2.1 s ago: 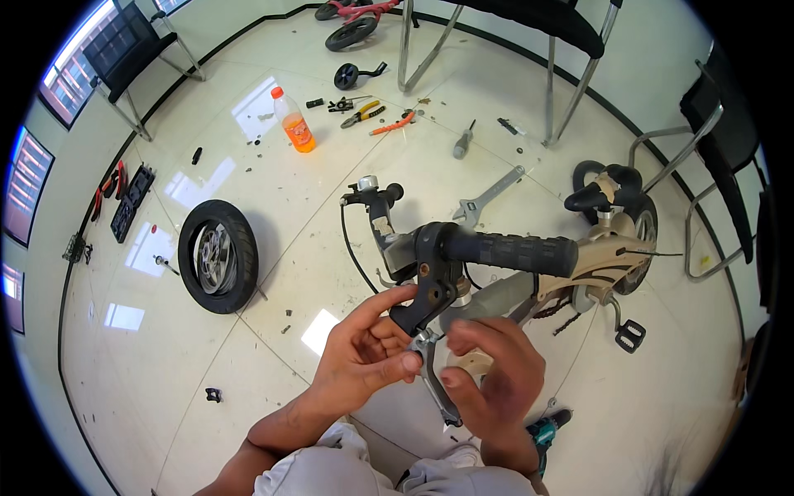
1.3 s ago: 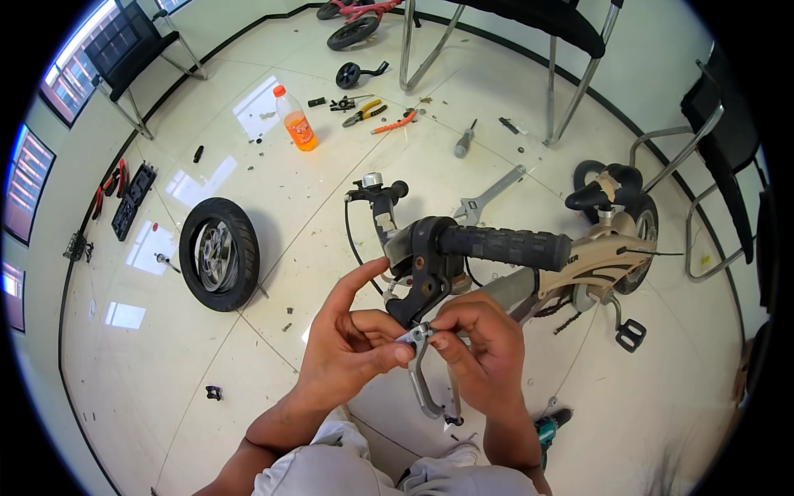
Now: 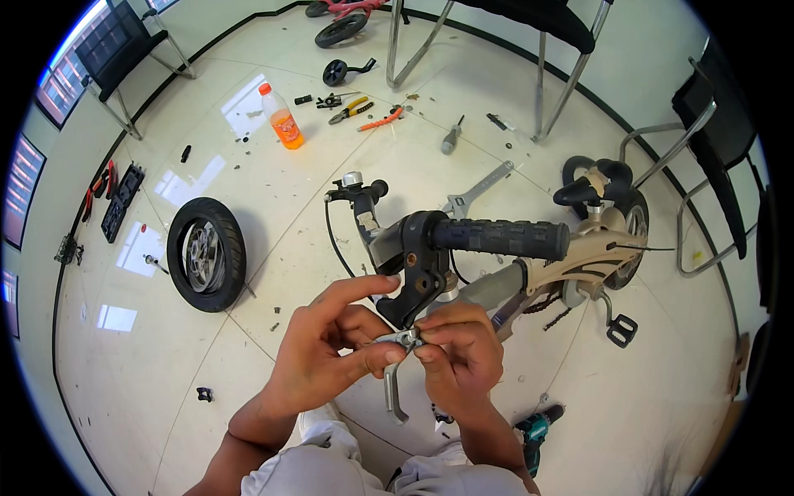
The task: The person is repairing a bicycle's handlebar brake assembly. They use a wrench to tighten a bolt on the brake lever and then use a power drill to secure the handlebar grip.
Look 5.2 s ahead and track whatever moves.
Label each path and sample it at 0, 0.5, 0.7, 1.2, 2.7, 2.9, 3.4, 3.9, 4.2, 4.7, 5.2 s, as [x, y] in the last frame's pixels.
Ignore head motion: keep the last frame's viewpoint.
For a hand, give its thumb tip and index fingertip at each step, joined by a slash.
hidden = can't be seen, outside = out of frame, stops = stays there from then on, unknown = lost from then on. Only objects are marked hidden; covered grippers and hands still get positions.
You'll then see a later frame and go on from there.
silver brake lever: [393, 365] [378, 363] [381, 362] [382, 362] [388, 343] [390, 341] [396, 342] [399, 350] [392, 356] [404, 357] [409, 353]
left hand: [399, 354]/[390, 290] [381, 375]/[371, 333] [383, 373]/[376, 338] [386, 369]/[378, 335] [379, 352]/[393, 352] [378, 348]/[388, 355] [395, 357]/[384, 361] [396, 363]/[378, 370] [394, 373]/[370, 379] [405, 371]/[410, 370] [409, 367]/[420, 362]
right hand: [399, 348]/[427, 334] [386, 341]/[406, 330] [390, 344]/[411, 333] [399, 341]/[411, 330] [394, 358]/[418, 352] [390, 358]/[417, 352] [396, 364]/[426, 353] [397, 379]/[420, 343] [391, 386]/[415, 356] [410, 374]/[436, 364] [420, 373]/[440, 364]

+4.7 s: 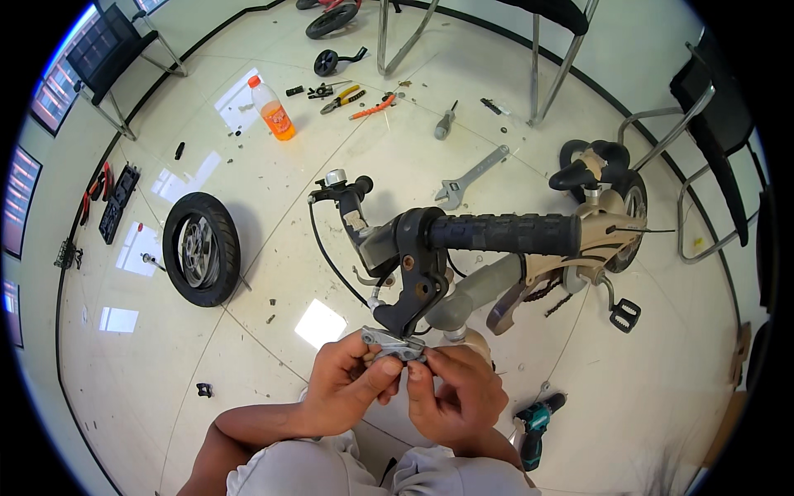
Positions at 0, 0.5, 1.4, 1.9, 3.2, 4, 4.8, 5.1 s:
silver brake lever: [393, 346] [399, 342] [384, 356] [377, 353] [366, 364] [368, 369] [371, 373] [351, 373]
left hand: [393, 360]/[401, 360] [398, 357]/[411, 351] [366, 378]/[396, 366] [360, 372]/[383, 361] [348, 356]/[367, 336] [397, 377]/[392, 345] [394, 368]/[382, 342] [378, 379]/[354, 351]
right hand: [400, 363]/[426, 353] [410, 362]/[430, 353] [422, 358]/[433, 346] [399, 370]/[416, 352] [387, 373]/[410, 353] [400, 366]/[402, 351] [390, 366]/[402, 345] [392, 359]/[410, 341]

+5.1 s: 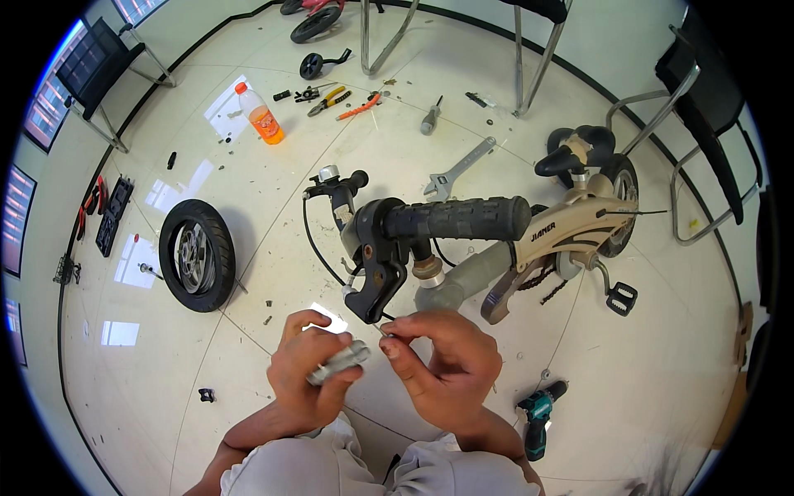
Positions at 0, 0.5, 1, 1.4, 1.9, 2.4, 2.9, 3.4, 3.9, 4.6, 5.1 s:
silver brake lever: [341, 361] [325, 330] [341, 346] [350, 367] [362, 338] [370, 336] [376, 336] [375, 338] [361, 355] [362, 349] [371, 330]
left hand: [368, 366]/[342, 339] [343, 348]/[318, 303] [335, 372]/[334, 298] [336, 356]/[356, 333] [348, 352]/[345, 327] [357, 358]/[344, 332] [360, 356]/[352, 328] [370, 358]/[353, 325] [378, 436]/[370, 319] [372, 363]/[378, 327] [371, 352]/[384, 329]
right hand: [381, 346]/[396, 326] [360, 342]/[378, 327] [378, 325]/[390, 310] [383, 333]/[386, 317] [380, 336]/[386, 321] [389, 341]/[398, 330] [390, 348]/[408, 340] [390, 346]/[411, 341] [397, 351]/[428, 342] [398, 351]/[424, 357] [400, 349]/[421, 359]

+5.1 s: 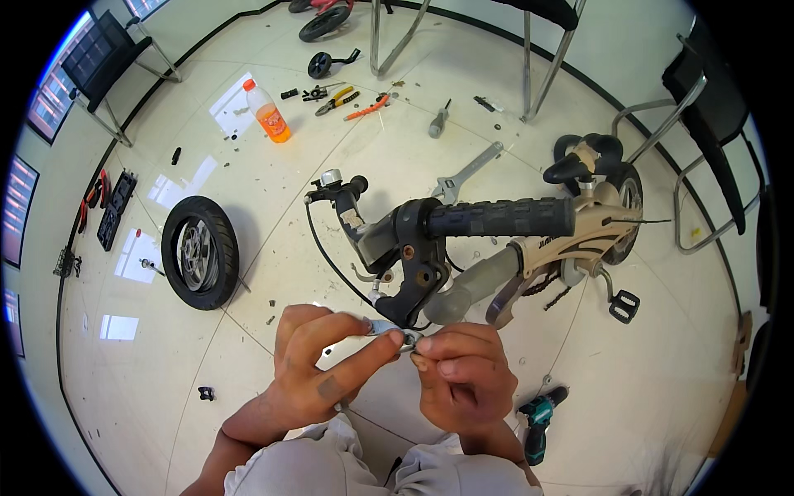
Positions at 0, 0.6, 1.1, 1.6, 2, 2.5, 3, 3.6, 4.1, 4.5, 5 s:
silver brake lever: [382, 335] [393, 347] [399, 354] [392, 358] [367, 368] [357, 363] [311, 357] [309, 359] [296, 362] [304, 367] [339, 366]
bicycle handlebar with black grips: [419, 223] [419, 223] [419, 223] [419, 223] [393, 233] [380, 240] [353, 247] [346, 249] [340, 249] [332, 250] [330, 250]
left hand: [381, 357]/[397, 334] [402, 356]/[396, 351] [388, 358]/[401, 356] [389, 367]/[392, 359] [381, 371]/[375, 355] [370, 361]/[361, 364] [326, 364]/[315, 364] [323, 354]/[305, 366] [330, 358]/[295, 353] [330, 352]/[298, 345] [283, 356]/[295, 333]
right hand: [410, 354]/[434, 365] [405, 358]/[437, 369] [414, 358]/[447, 355] [419, 358]/[421, 355] [382, 370]/[412, 354] [372, 366]/[383, 343] [339, 360]/[339, 330] [327, 363]/[337, 331] [323, 367]/[319, 337] [324, 354]/[311, 340] [343, 334]/[307, 343]

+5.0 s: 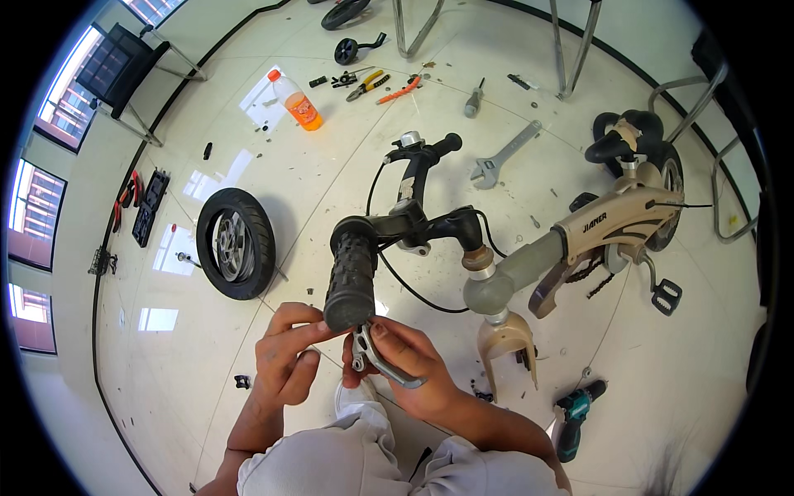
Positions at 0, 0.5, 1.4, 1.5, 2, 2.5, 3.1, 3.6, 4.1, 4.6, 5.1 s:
silver brake lever: [375, 357] [379, 353] [385, 332] [382, 343] [531, 334] [605, 286] [510, 315] [508, 335] [524, 319] [529, 308] [539, 292]
bicycle handlebar with black grips: [366, 236] [368, 235] [378, 233] [377, 233] [449, 203] [478, 179] [443, 213] [446, 210] [460, 204] [467, 200] [477, 194]
left hand: [317, 347]/[329, 324] [351, 330]/[347, 317] [365, 325]/[360, 319] [366, 326]/[361, 319] [456, 314]/[466, 311] [479, 297]/[498, 290] [433, 331]/[435, 318] [443, 331]/[436, 319] [450, 332]/[459, 317] [464, 331]/[472, 319] [475, 328]/[485, 312]
right hand: [380, 324]/[342, 334] [386, 322]/[358, 313] [396, 341]/[381, 302] [394, 343]/[387, 308] [504, 334]/[530, 309] [593, 305]/[595, 267] [497, 322]/[525, 301] [490, 345]/[506, 312] [531, 332]/[535, 297] [565, 310]/[545, 273] [560, 297]/[568, 277]

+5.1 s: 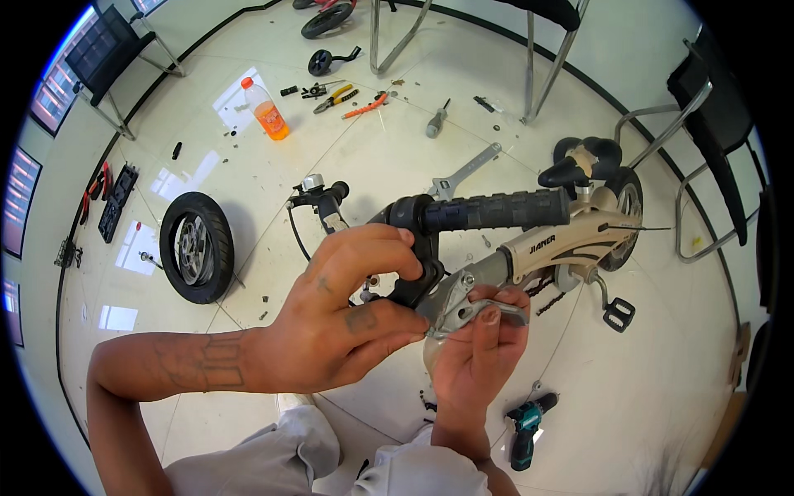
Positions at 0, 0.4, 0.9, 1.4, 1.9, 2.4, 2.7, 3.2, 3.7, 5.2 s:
silver brake lever: [471, 310] [467, 307] [464, 315] [453, 338] [451, 346] [450, 345] [441, 349] [438, 355] [438, 360] [442, 342]
left hand: [408, 340]/[414, 326] [407, 337]/[410, 325] [410, 333]/[411, 318] [413, 330]/[389, 307] [406, 341]/[415, 317] [408, 339]/[409, 319] [403, 348]/[403, 322] [396, 350]/[392, 322] [390, 351]/[387, 315] [377, 340]/[388, 329]
right hand: [491, 316]/[502, 297] [482, 314]/[498, 297] [474, 320]/[477, 302] [451, 352]/[466, 331] [439, 360]/[462, 346] [459, 370]/[461, 335] [442, 373]/[449, 347] [428, 368]/[443, 349] [422, 367]/[453, 354] [447, 338]/[443, 317]

